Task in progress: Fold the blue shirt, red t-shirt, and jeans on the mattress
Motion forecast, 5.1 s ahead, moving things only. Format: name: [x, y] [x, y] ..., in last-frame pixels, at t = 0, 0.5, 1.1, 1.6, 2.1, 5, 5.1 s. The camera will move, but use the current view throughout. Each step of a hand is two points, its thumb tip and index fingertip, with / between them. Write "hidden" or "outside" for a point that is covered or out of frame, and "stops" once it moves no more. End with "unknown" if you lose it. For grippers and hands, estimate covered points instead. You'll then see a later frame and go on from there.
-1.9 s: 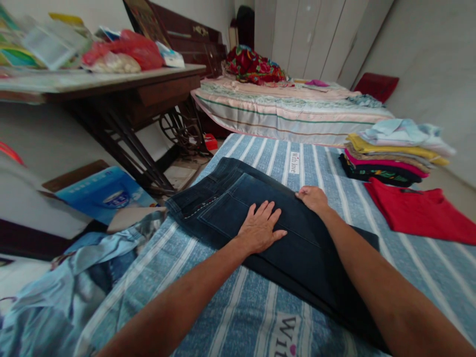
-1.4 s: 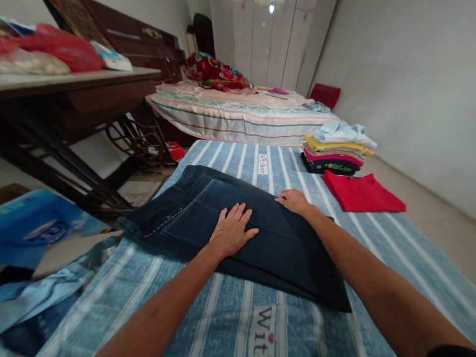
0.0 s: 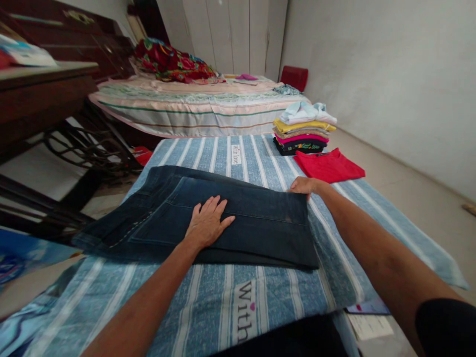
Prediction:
dark blue jeans: [212, 223] [219, 225] [228, 230] [227, 229] [230, 230] [205, 219] [205, 218]
left hand: [232, 217]/[226, 203] [231, 218]/[225, 204] [170, 207]/[162, 211] [173, 210]/[164, 212] [175, 205]/[168, 207] [150, 207]/[146, 205] [161, 205]/[157, 202]
right hand: [287, 196]/[295, 198] [295, 191]/[301, 199] [306, 206]/[306, 208] [307, 207]/[306, 208] [308, 207]/[307, 208] [302, 254]/[282, 238] [300, 254]/[282, 238]

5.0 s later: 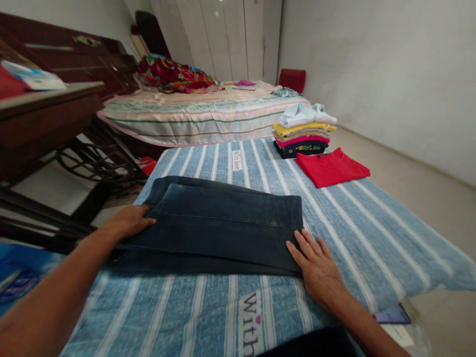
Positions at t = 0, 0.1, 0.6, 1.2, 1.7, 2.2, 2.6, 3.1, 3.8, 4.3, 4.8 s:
dark blue jeans: [208, 228] [208, 227] [205, 227] [212, 231] [225, 237] [229, 238] [228, 239] [221, 237] [221, 238] [224, 239] [231, 240]
left hand: [155, 218]/[151, 216] [165, 216]/[161, 212] [265, 232]/[260, 215] [269, 238]/[262, 216] [261, 236]/[253, 216] [204, 231]/[195, 220] [183, 228]/[172, 219] [183, 226]/[173, 219] [243, 213]/[236, 203] [245, 214]/[239, 203] [239, 245]/[238, 227]
right hand: [308, 261]/[287, 244] [306, 261]/[287, 244] [277, 253]/[279, 228] [270, 237]/[279, 213] [270, 234]/[280, 212] [270, 235]/[281, 213] [270, 234]/[280, 213] [269, 231]/[279, 211] [298, 225]/[308, 213] [292, 239]/[290, 232] [291, 234]/[294, 223]

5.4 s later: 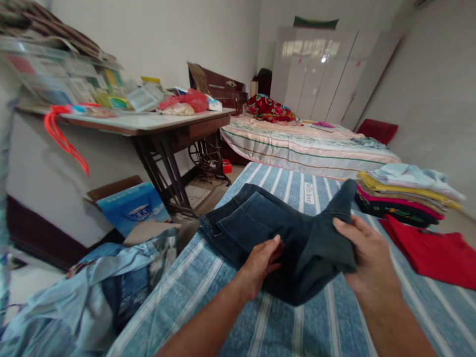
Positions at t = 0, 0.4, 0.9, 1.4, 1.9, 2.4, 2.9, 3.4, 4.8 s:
dark blue jeans: [283, 243] [256, 235] [255, 232] [254, 235] [255, 232] [298, 260] [302, 280] [300, 279] [305, 277]
left hand: [276, 237]/[285, 243] [245, 238]/[262, 237] [263, 253]/[261, 247] unknown
right hand: [334, 221]/[336, 214] [241, 204]/[243, 203] [295, 205]/[298, 208] [282, 203]/[288, 208] [276, 204]/[278, 203] [340, 245]/[335, 247] [357, 265]/[357, 262] [326, 242]/[328, 236] [322, 228]/[323, 225]

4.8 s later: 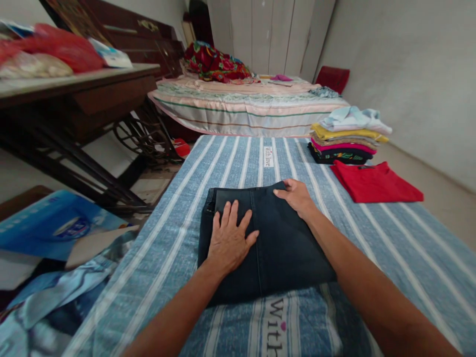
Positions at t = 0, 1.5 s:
left hand: [255, 231]/[250, 212] [243, 223]/[242, 212]
right hand: [274, 193]/[276, 190] [254, 247]/[260, 220]

